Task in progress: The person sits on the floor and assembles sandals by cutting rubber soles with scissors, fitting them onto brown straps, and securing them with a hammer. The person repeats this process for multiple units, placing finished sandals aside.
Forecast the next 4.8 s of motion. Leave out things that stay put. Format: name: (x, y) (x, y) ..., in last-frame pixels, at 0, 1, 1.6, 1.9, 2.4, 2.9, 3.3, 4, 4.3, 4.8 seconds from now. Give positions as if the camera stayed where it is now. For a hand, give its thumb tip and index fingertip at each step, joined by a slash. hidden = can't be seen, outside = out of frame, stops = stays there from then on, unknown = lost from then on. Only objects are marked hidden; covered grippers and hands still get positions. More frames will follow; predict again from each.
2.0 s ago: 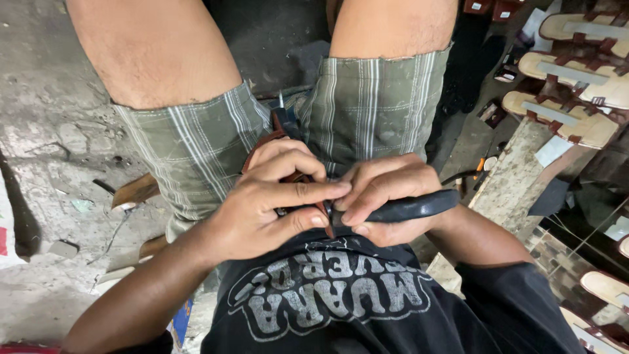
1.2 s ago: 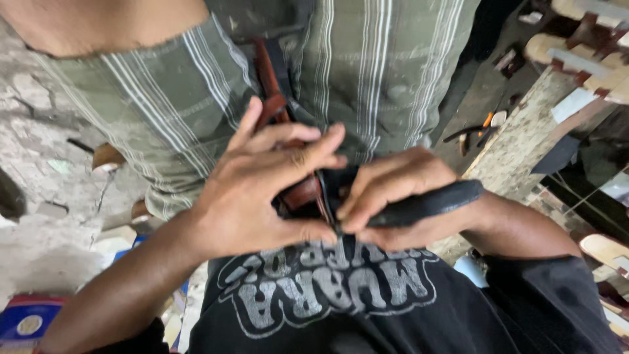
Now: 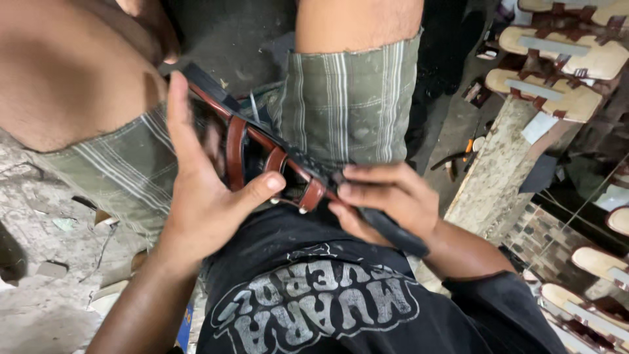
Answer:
brown strapped sandal: (263, 148) (274, 161) (278, 176) (286, 176) (288, 174) (297, 183) (302, 185) (306, 183) (299, 126) (355, 109)
black-handled hammer: (383, 224) (391, 214) (386, 206) (386, 207) (373, 179) (380, 173) (391, 167) (392, 155) (376, 202) (372, 170)
left hand: (292, 182)/(174, 71) (306, 254)/(301, 148) (290, 225)/(266, 107) (311, 235)/(290, 141) (300, 213)/(267, 87) (292, 192)/(263, 84) (296, 192)/(268, 88) (295, 182)/(275, 87) (311, 146)/(277, 1) (332, 112)/outside
right hand: (329, 202)/(343, 186) (339, 238)/(337, 228) (346, 231)/(345, 220) (342, 234)/(343, 223) (326, 210)/(322, 197) (335, 206)/(335, 196) (338, 200)/(334, 189) (344, 185)/(335, 172) (358, 174)/(342, 142) (433, 136)/(422, 111)

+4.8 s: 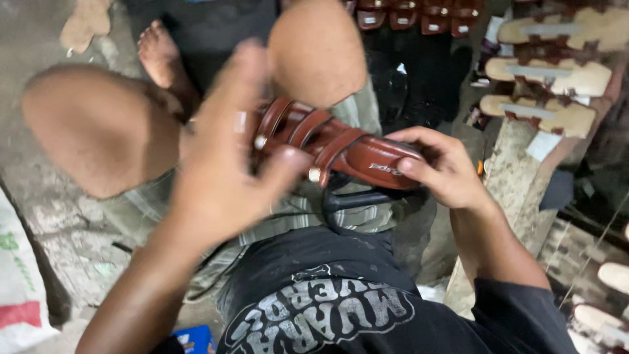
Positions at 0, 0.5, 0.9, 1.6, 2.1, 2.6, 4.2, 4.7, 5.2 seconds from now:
brown strapped sandal: (329, 146) (323, 152) (329, 153) (203, 125) (163, 90) (118, 181) outside outside outside
left hand: (289, 156)/(248, 70) (281, 165)/(280, 126) (287, 151)/(287, 137) (42, 110)/(183, 57) (5, 114)/(122, 54) (74, 196)/(84, 166) (230, 165)/(231, 121) outside outside
right hand: (399, 161)/(388, 140) (366, 148)/(364, 147) (356, 143)/(352, 152) (261, 173)/(241, 164) (238, 157)/(229, 146) (294, 65)/(291, 63) (278, 54)/(289, 41) outside outside

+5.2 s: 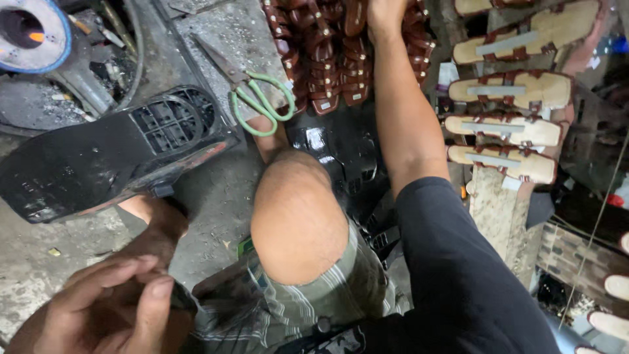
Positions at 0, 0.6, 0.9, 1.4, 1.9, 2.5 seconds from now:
brown strapped sandal: (359, 18) (347, 21) (343, 19) (343, 19) hidden hidden
green-handled scissors: (248, 87) (248, 87) (248, 87) (252, 102) (278, 163) outside
black rubber sole: (108, 152) (108, 152) (108, 152) (117, 156) outside (149, 349)
left hand: (162, 279)/(124, 269) (169, 261)/(160, 259) (151, 279)/(118, 272) (199, 204)/(147, 159) outside outside
right hand: outside (349, 19)/(355, 2) (338, 18)/(346, 2) (278, 130)/(281, 105) (270, 193)/(268, 167) outside

